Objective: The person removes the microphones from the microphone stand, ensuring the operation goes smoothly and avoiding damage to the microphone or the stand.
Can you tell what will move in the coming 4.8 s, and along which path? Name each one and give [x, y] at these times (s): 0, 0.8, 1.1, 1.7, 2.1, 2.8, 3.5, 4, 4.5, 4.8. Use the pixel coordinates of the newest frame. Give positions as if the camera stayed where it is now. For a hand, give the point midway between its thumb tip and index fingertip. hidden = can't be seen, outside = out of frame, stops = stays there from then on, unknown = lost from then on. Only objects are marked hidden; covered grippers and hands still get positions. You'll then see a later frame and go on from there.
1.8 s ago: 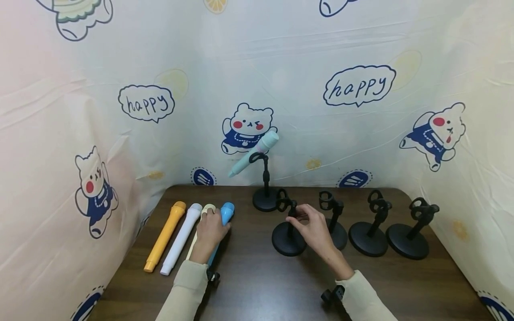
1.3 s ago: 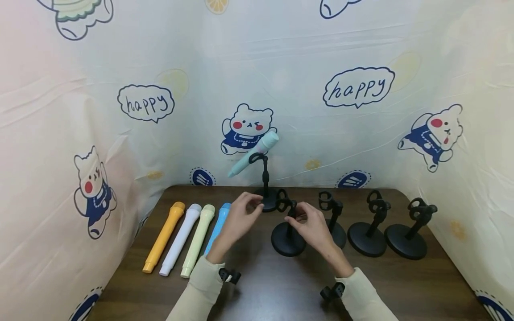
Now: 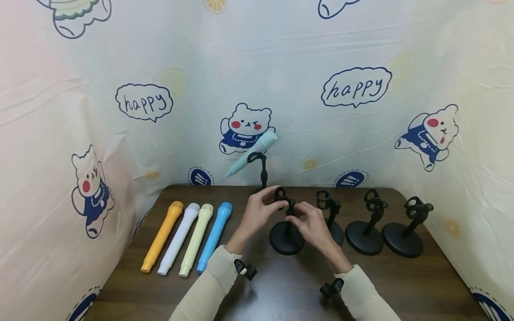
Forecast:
black microphone stand: [288, 225] [289, 225] [289, 225] [288, 225] [288, 225] [288, 225] [288, 225] [295, 232] [306, 240] [316, 243]
left hand: [278, 195] [278, 197] [278, 197] [277, 198] [277, 198] [276, 198] [277, 198] [282, 203] [272, 195] [260, 189]
right hand: [280, 215] [281, 214] [280, 213] [278, 214] [280, 215] [281, 216] [281, 217] [287, 220] [300, 228] [313, 230]

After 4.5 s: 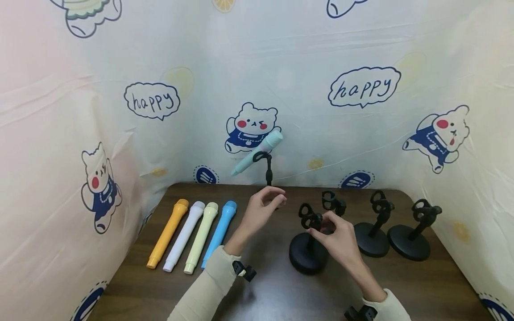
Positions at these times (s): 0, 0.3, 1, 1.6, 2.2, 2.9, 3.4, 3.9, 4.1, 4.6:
black microphone stand: [311, 241] [321, 243] [348, 248] [374, 253] [399, 257] [411, 260] [414, 263] stops
left hand: [277, 195] [265, 188] [249, 178] [252, 173] [259, 166] [264, 165] stops
right hand: [305, 228] [318, 230] [346, 233] [379, 239] [405, 241] [421, 246] stops

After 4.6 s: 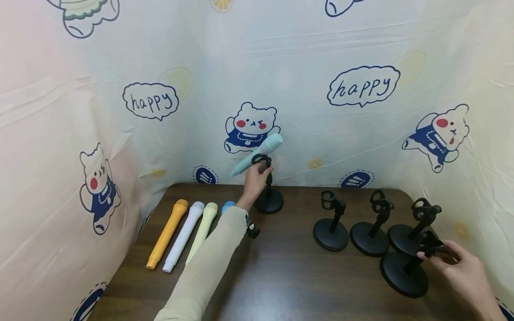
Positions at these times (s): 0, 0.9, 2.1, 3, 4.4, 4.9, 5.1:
black microphone stand: [269, 185] [267, 193] [277, 214] [289, 227] stops
pale teal microphone: [258, 154] [255, 162] [264, 180] [279, 191] stops
left hand: [264, 166] [262, 174] [273, 194] [287, 205] [269, 189] [280, 190] [280, 191]
right hand: [420, 249] [436, 232] [328, 219] [284, 219] [282, 214] stops

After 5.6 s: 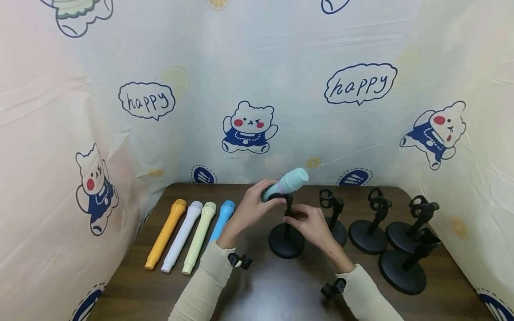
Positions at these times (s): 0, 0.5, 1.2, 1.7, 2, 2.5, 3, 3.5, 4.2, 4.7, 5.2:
pale teal microphone: [277, 189] [274, 192] [275, 198] [276, 200] [276, 200] [276, 200] [276, 199] [276, 199] [276, 193] [275, 187] [273, 176]
left hand: [276, 192] [275, 193] [274, 196] [274, 198] [274, 197] [272, 192] [271, 188] [272, 186] [271, 179] [269, 173] [267, 162]

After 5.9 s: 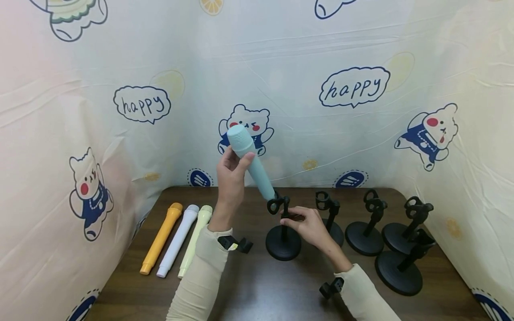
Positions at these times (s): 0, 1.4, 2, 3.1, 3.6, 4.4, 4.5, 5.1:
pale teal microphone: [253, 163] [231, 212] [231, 229] [232, 237] stops
left hand: [241, 147] [232, 187] [229, 208] [230, 222] [231, 217] [267, 196] [269, 197] [270, 199]

